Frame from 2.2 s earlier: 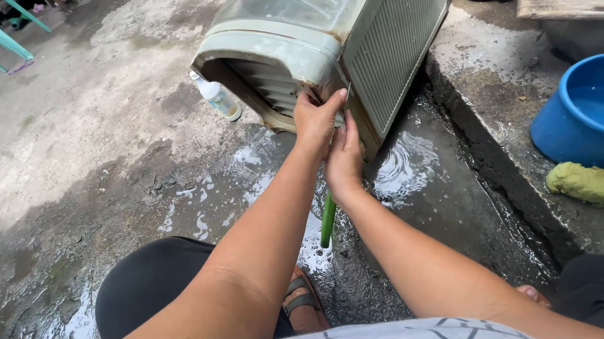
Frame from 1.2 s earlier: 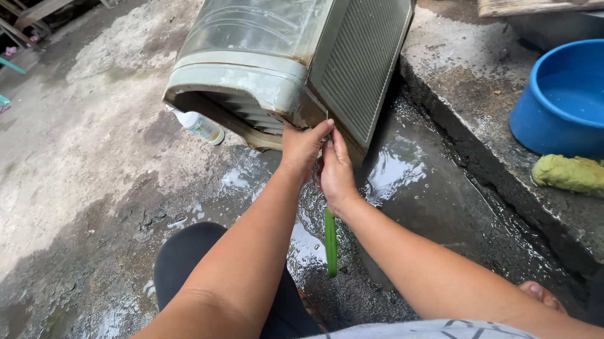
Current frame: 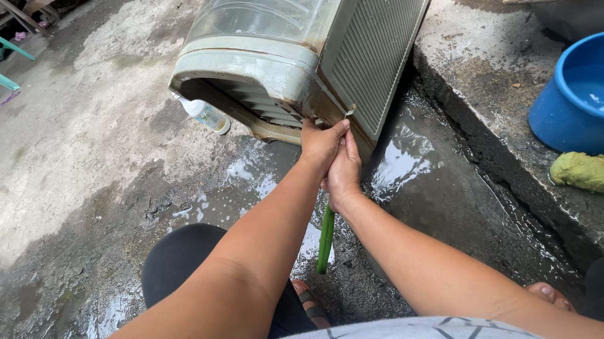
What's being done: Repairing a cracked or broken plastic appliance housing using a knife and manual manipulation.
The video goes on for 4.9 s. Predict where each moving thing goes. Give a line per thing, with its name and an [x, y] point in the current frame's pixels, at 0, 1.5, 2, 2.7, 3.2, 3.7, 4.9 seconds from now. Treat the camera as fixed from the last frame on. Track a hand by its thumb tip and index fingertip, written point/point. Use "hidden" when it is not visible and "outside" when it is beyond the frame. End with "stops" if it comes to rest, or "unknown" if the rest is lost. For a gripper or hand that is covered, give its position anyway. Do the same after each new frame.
green-handled knife: [329, 208] [341, 218] [340, 213] [348, 220] [345, 219] [352, 217] [358, 222]
gray-green plastic cabinet housing: [302, 58] [301, 72] [300, 70] [293, 72] [301, 67] [295, 61] [286, 68]
left hand: [346, 123]/[326, 118] [348, 128]/[328, 123] [348, 125]/[325, 117] [356, 143]/[332, 133] [353, 134]/[331, 127] [362, 141]/[337, 129] [362, 148]/[346, 141]
right hand: [343, 135]/[339, 124] [348, 143]/[345, 129] [348, 139]/[344, 129] [355, 151]/[348, 145] [353, 145]/[347, 136] [359, 148]/[349, 140] [361, 155]/[354, 147]

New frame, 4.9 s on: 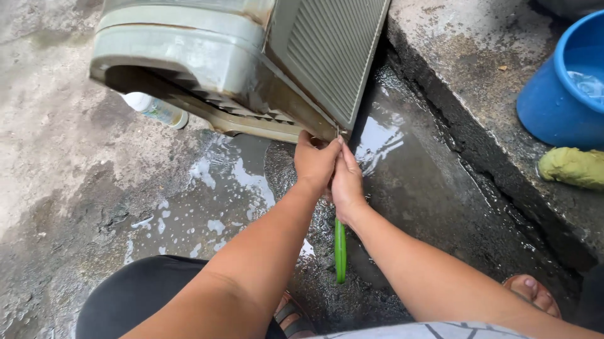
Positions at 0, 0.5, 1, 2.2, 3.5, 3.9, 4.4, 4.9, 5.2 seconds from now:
green-handled knife: [340, 221] [336, 224] [336, 223] [341, 223] [338, 218] [339, 219] [342, 217] [333, 209] [334, 210]
gray-green plastic cabinet housing: [245, 49] [256, 54] [258, 54] [256, 45] [254, 54] [259, 57] [254, 56] [256, 53] [259, 53]
left hand: [340, 139]/[322, 131] [340, 138]/[325, 126] [346, 142]/[325, 131] [345, 145]/[326, 135] stops
right hand: [340, 148]/[332, 138] [341, 148]/[332, 138] [345, 149]/[336, 141] [343, 157]/[337, 144] [344, 161]/[342, 146] [343, 162]/[344, 146] [344, 162]/[339, 154] [349, 151]/[339, 148] [347, 152]/[337, 154]

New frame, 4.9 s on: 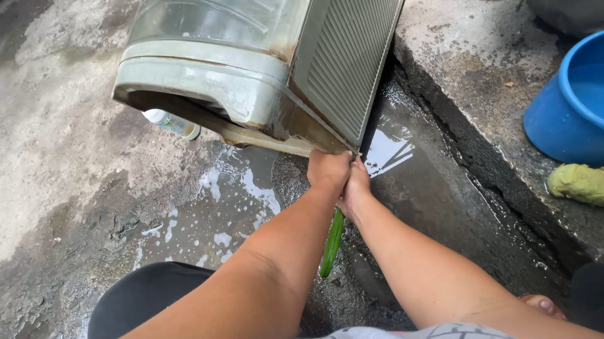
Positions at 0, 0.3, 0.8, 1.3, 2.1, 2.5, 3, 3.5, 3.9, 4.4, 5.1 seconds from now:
green-handled knife: [339, 215] [340, 216] [337, 216] [338, 228] [348, 229] [347, 228] [343, 227] [348, 217] [346, 215] [341, 214] [336, 215]
left hand: [350, 154]/[333, 147] [350, 153]/[332, 147] [347, 152]/[332, 147] [347, 148]/[334, 137] [348, 147]/[336, 136] [347, 147]/[336, 136] [348, 146]/[336, 136] [350, 153]/[334, 139] [347, 156]/[333, 145] [343, 155]/[327, 142] [335, 132]/[330, 136]
right hand: [354, 158]/[344, 155] [352, 159]/[342, 160] [354, 161]/[347, 158] [347, 157]/[339, 149] [349, 163]/[345, 150] [349, 163]/[344, 150] [350, 163]/[346, 149] [356, 161]/[343, 154] [352, 167]/[351, 158] [347, 159]/[341, 152] [341, 144]/[336, 130]

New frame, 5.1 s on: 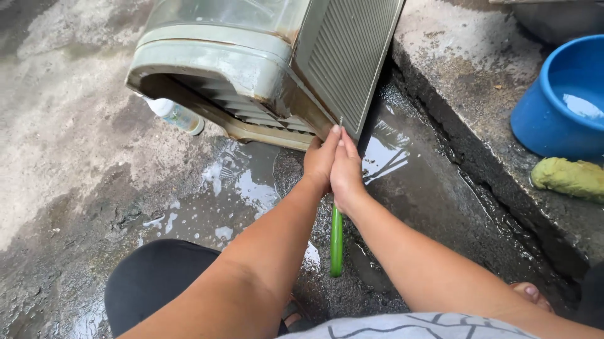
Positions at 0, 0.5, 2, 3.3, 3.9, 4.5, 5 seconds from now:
green-handled knife: [337, 208] [324, 180] [371, 137] [356, 106] [355, 114] [363, 113] [367, 103]
gray-green plastic cabinet housing: [272, 57] [279, 27] [276, 66] [297, 70] [293, 66] [295, 58] [301, 61]
left hand: [338, 129]/[333, 135] [278, 65]/[267, 70] [281, 132]/[247, 126] [267, 96]/[215, 118] [266, 95]/[213, 118] [267, 94]/[213, 119] [265, 97]/[204, 110]
right hand: [343, 141]/[339, 129] [297, 90]/[291, 67] [300, 94]/[301, 89] [286, 89]/[285, 84] [285, 95]/[284, 89] [292, 94]/[287, 84] [297, 88]/[285, 83]

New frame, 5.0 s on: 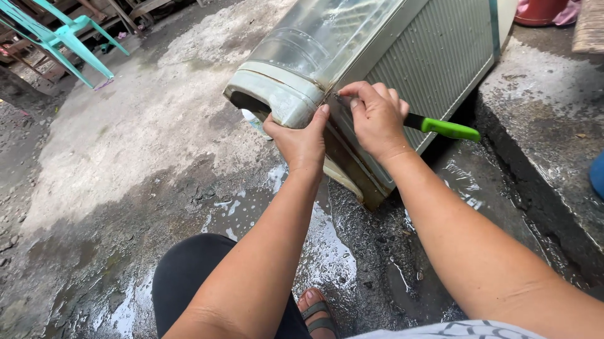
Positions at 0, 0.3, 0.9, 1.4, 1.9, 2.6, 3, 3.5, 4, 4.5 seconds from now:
green-handled knife: [412, 121] [410, 126] [405, 127] [404, 124] [400, 125] [398, 128] [407, 121] [400, 126] [395, 129] [393, 124]
gray-green plastic cabinet housing: [359, 80] [354, 79] [352, 85] [351, 88] [350, 87] [352, 83] [352, 85] [352, 90] stops
right hand: [352, 102]/[343, 96] [344, 102]/[340, 97] [343, 103]/[341, 99] [345, 99]/[344, 95] [339, 102]/[340, 97] [337, 105]/[339, 102] [343, 103]/[345, 100] [342, 107]/[343, 104] [336, 109]/[339, 108] [334, 117]/[334, 113]

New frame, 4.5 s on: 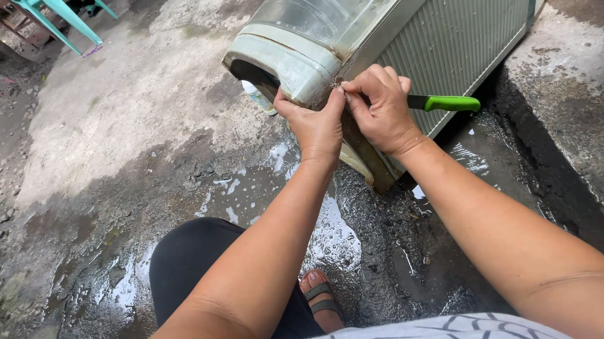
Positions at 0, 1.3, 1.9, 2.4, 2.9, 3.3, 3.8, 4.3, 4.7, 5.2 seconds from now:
green-handled knife: [415, 102] [392, 199] [374, 204] [354, 204] [357, 207] [401, 211] [399, 204] hidden hidden hidden
gray-green plastic cabinet housing: [368, 62] [363, 63] [363, 62] [349, 65] [351, 62] [349, 63] [347, 64] [341, 66] [341, 63] [339, 59]
left hand: [340, 85]/[286, 83] [337, 82]/[292, 83] [311, 80]/[314, 87] [327, 87]/[315, 93] [338, 78]/[320, 94] [347, 92]/[334, 93] [347, 90]/[320, 97] stops
right hand: [349, 91]/[349, 87] [407, 144]/[403, 144] [389, 146]/[383, 153] [380, 124]/[356, 137] [353, 112]/[362, 103] [358, 103]/[371, 83] [360, 98]/[369, 87] [357, 102]/[367, 96] [360, 91]/[377, 90] [359, 87]/[375, 86]

